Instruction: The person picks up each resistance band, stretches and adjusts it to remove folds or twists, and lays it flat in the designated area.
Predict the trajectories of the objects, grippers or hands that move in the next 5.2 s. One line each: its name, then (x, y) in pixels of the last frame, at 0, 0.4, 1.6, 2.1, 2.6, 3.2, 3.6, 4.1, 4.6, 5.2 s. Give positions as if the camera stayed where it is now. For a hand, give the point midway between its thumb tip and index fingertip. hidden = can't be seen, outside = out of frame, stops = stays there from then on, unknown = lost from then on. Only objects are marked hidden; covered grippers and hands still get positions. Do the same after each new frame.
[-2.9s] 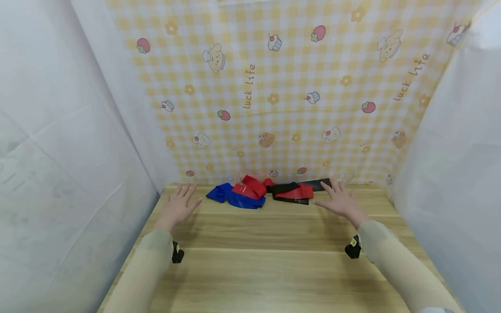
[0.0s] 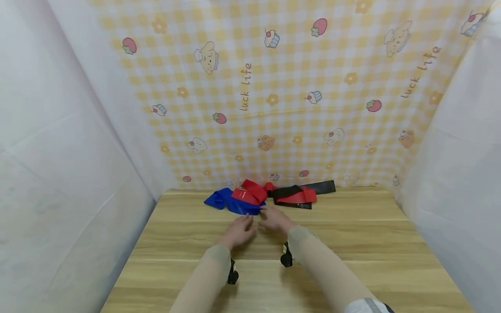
blue resistance band: (239, 207) (235, 206) (234, 196) (233, 203) (247, 215) (256, 224) (258, 230) (258, 240) (258, 248) (260, 250)
left hand: (251, 224) (244, 216) (236, 203) (221, 199) (210, 208) (214, 212) (217, 218) (212, 224) (217, 235) (218, 238)
right hand: (256, 218) (251, 209) (236, 193) (255, 201) (284, 218) (296, 238) (298, 242) (297, 255) (296, 261) (296, 262)

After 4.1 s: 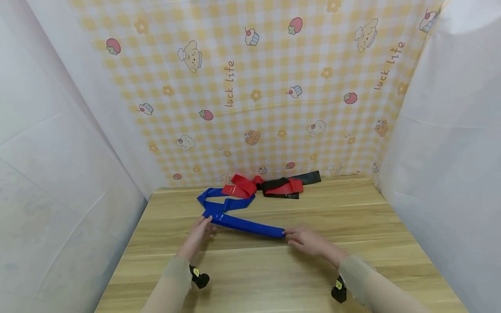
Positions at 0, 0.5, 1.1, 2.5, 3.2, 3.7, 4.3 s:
left hand: (203, 218) (208, 228) (210, 231) (206, 234) (199, 236) (200, 225) (204, 227)

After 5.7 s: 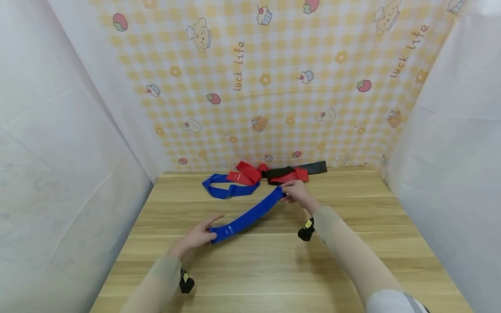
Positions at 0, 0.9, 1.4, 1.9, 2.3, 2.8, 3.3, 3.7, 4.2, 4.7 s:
blue resistance band: (250, 218) (254, 221) (248, 229) (246, 231) (253, 230) (267, 227) stops
left hand: (217, 227) (231, 263) (230, 276) (235, 278) (249, 275) (267, 268) (269, 262) stops
right hand: (279, 189) (271, 182) (256, 189) (250, 190) (255, 189) (266, 187) (267, 185) (266, 187) (266, 191) (265, 192)

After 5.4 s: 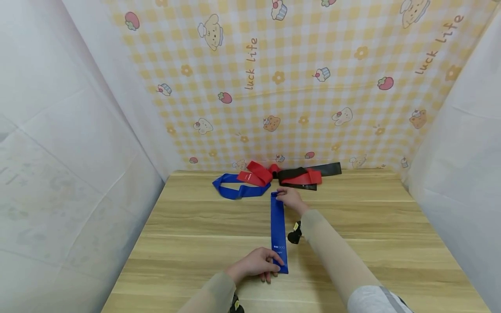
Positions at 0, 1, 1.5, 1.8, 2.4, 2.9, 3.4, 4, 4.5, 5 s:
blue resistance band: (278, 230) (256, 240) (245, 243) (243, 243) (241, 242) (240, 242) (241, 235) stops
left hand: (280, 271) (257, 284) (244, 285) (241, 286) (240, 286) (239, 287) (237, 280) stops
right hand: (275, 194) (253, 201) (240, 204) (239, 205) (234, 203) (237, 200) (240, 195) (242, 196) (242, 198) (244, 200)

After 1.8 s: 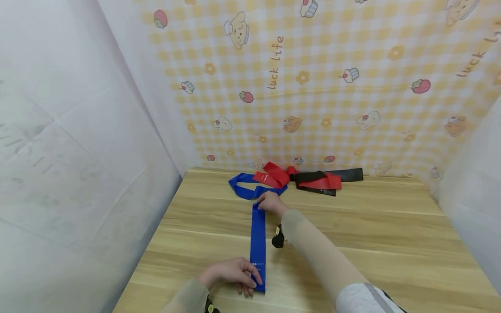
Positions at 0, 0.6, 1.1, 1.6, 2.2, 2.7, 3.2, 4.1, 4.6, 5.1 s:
left hand: (256, 290) (255, 290) (254, 290) (252, 284) (251, 283) (252, 283) (252, 285) (258, 221) (264, 205) (270, 207)
right hand: (255, 206) (250, 203) (253, 201) (257, 196) (258, 197) (258, 199) (260, 202) (275, 205) (276, 202) (273, 196)

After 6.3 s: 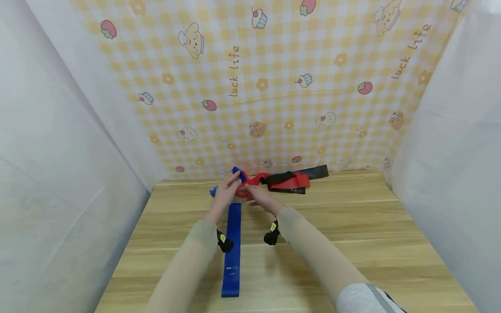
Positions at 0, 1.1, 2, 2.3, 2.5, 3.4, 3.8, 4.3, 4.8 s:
blue resistance band: (237, 175) (264, 183) (277, 209) (277, 218) (278, 223) (279, 244) (278, 245) stops
left hand: (237, 177) (252, 186) (249, 216) (242, 228) (240, 232) (237, 254) (239, 257) (239, 255) (235, 248)
right hand: (238, 187) (270, 179) (304, 196) (311, 204) (313, 209) (308, 237) (307, 240) (306, 247) (308, 246)

